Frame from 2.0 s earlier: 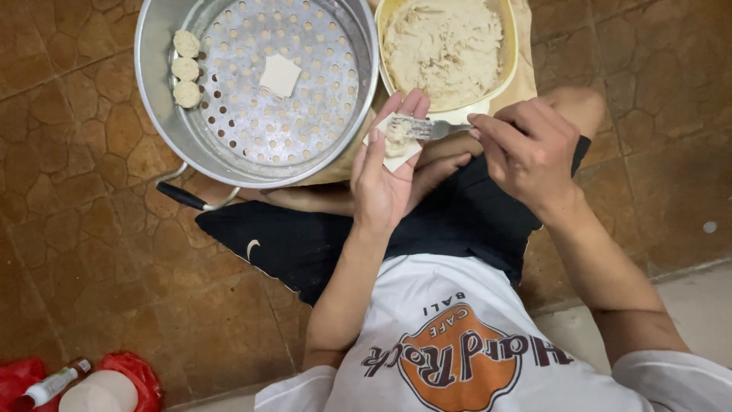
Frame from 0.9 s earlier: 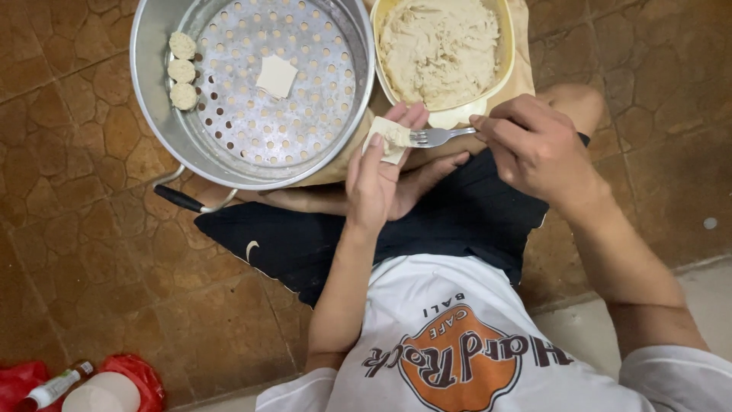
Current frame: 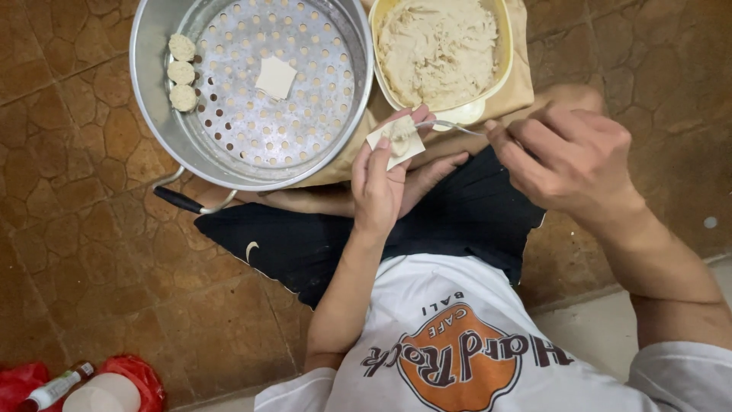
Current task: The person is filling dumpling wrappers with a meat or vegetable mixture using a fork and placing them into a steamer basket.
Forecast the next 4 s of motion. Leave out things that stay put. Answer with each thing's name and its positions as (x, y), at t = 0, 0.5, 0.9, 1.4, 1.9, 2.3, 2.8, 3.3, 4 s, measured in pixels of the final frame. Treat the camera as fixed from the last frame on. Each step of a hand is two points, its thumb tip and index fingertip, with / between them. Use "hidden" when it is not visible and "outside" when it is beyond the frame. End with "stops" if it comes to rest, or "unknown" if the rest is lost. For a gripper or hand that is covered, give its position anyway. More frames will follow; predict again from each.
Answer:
right hand: (501, 114)/(502, 127) (513, 120)/(492, 114) (517, 108)/(504, 109) (518, 117)/(505, 118) (517, 134)/(489, 123) (517, 133)/(495, 127) (511, 147)/(498, 139) (513, 155)/(489, 141) (521, 155)/(493, 140)

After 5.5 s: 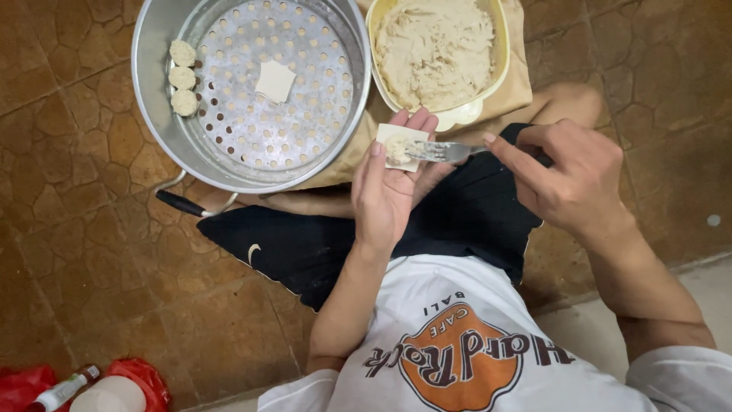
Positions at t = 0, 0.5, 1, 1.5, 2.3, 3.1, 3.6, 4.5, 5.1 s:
metal fork: (470, 150) (464, 152) (466, 150) (509, 77) (518, 53) (509, 53) (520, 49) (455, 134) (455, 145)
square dumpling wrapper with filling: (400, 148) (391, 144) (387, 143) (389, 138) (400, 144) (395, 140) (393, 134) (382, 146) (388, 154)
left hand: (380, 145)/(406, 110) (377, 145)/(396, 110) (372, 145)/(385, 108) (373, 138)/(394, 110) (382, 142)/(408, 114) (382, 143)/(399, 112) (379, 136)/(397, 107) (371, 153)/(378, 111) (372, 155)/(398, 115)
right hand: (517, 144)/(488, 134) (507, 151)/(481, 139) (506, 154)/(483, 140) (555, 91)/(546, 91) (531, 39)/(559, 52) (528, 54)/(527, 50) (540, 55)/(535, 53) (491, 139)/(474, 131) (501, 117)/(489, 118)

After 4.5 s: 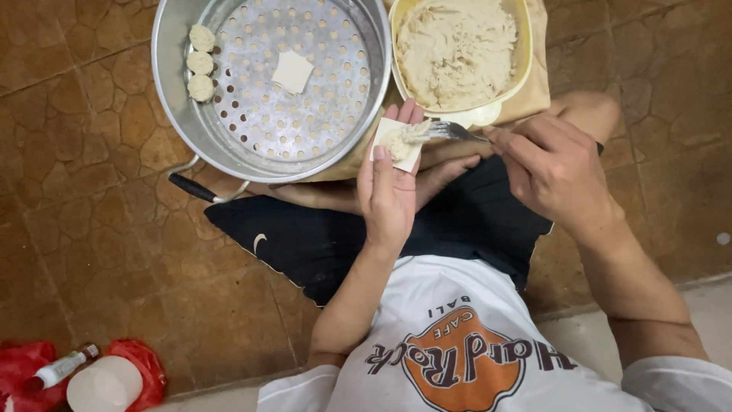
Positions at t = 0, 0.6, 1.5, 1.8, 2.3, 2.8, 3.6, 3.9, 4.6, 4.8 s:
metal fork: (471, 136) (471, 147) (499, 127) (497, 127) (484, 135) (486, 131) (481, 139) (481, 144) (498, 147) (491, 143)
square dumpling wrapper with filling: (397, 144) (403, 152) (421, 144) (423, 147) (414, 143) (408, 143) (417, 147) (416, 152) (410, 151) (411, 144)
left hand: (386, 150)/(395, 108) (387, 152)/(414, 114) (410, 154)/(425, 112) (407, 152)/(431, 123) (402, 147)/(423, 110) (395, 149)/(411, 111) (398, 149)/(423, 116) (393, 145)/(423, 126) (391, 151)/(415, 125) (395, 152)/(416, 132)
right hand: (508, 144)/(492, 134) (520, 121)/(508, 122) (540, 111)/(526, 108) (541, 111)/(529, 109) (530, 138)/(509, 134) (535, 129)/(507, 124) (535, 124)/(516, 123) (533, 124)/(523, 124) (539, 135)/(530, 140) (544, 135)/(524, 135)

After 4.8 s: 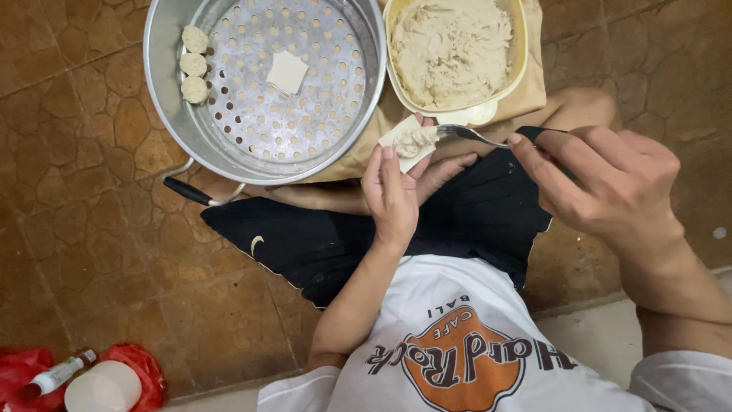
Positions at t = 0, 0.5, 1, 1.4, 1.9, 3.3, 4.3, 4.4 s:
left hand: (391, 152)/(412, 131) (409, 162)/(424, 120) (409, 159)/(432, 125) (406, 164)/(425, 122) (399, 150)/(434, 138) (387, 143)/(411, 115) (390, 148)/(415, 123) (389, 140)/(417, 114)
right hand: (539, 132)/(520, 133) (541, 140)/(511, 127) (544, 142)/(512, 128) (544, 132)/(511, 122) (550, 121)/(525, 122) (529, 133)/(507, 126) (519, 140)/(515, 141) (515, 149)/(512, 146)

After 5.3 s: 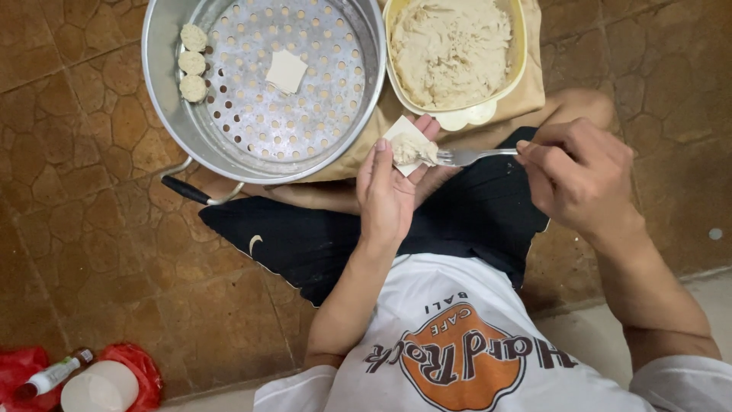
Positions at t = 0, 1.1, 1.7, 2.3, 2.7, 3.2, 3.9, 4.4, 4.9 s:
metal fork: (487, 153) (478, 153) (475, 153) (504, 136) (480, 150) (483, 150) (477, 153) (480, 147) (490, 143)
right hand: (527, 140)/(532, 154) (519, 153)/(487, 136) (517, 152)/(485, 135) (550, 134)/(517, 121) (523, 147)/(491, 133) (535, 146)/(498, 133) (518, 151)/(487, 135) (525, 151)/(494, 130) (535, 147)/(501, 129)

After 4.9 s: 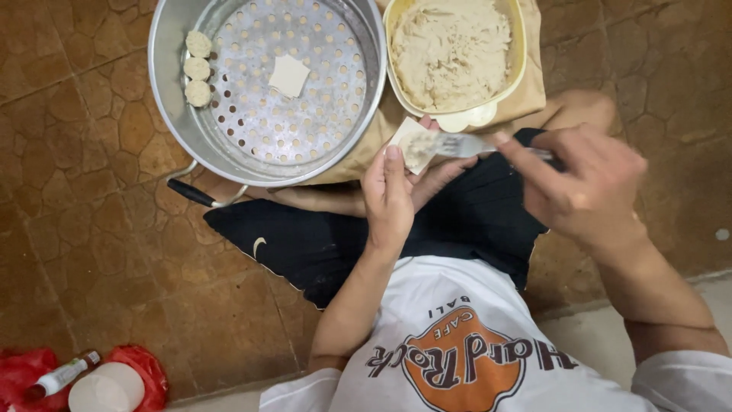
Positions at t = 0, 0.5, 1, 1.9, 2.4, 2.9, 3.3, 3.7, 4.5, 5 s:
metal fork: (489, 145) (489, 146) (487, 151) (480, 154) (481, 147) (494, 140) (501, 129) (544, 89) (522, 82) (514, 80)
square dumpling wrapper with filling: (413, 145) (415, 146) (414, 140) (413, 136) (410, 134) (409, 131) (403, 138) (405, 134) (415, 120) (416, 119)
left hand: (394, 151)/(418, 126) (397, 150)/(424, 129) (396, 148)/(420, 119) (398, 152)/(422, 127) (397, 149)/(428, 129) (401, 159)/(416, 146) (381, 141)/(411, 128) (387, 134)/(413, 116) (397, 120)/(425, 106) (399, 119)/(425, 105)
right hand: (535, 149)/(500, 132) (538, 146)/(502, 133) (532, 152)/(498, 135) (527, 150)/(489, 138) (525, 146)/(492, 130) (535, 138)/(505, 124) (543, 136)/(519, 122) (569, 86)/(587, 101) (542, 82)/(550, 81) (532, 76)/(537, 78)

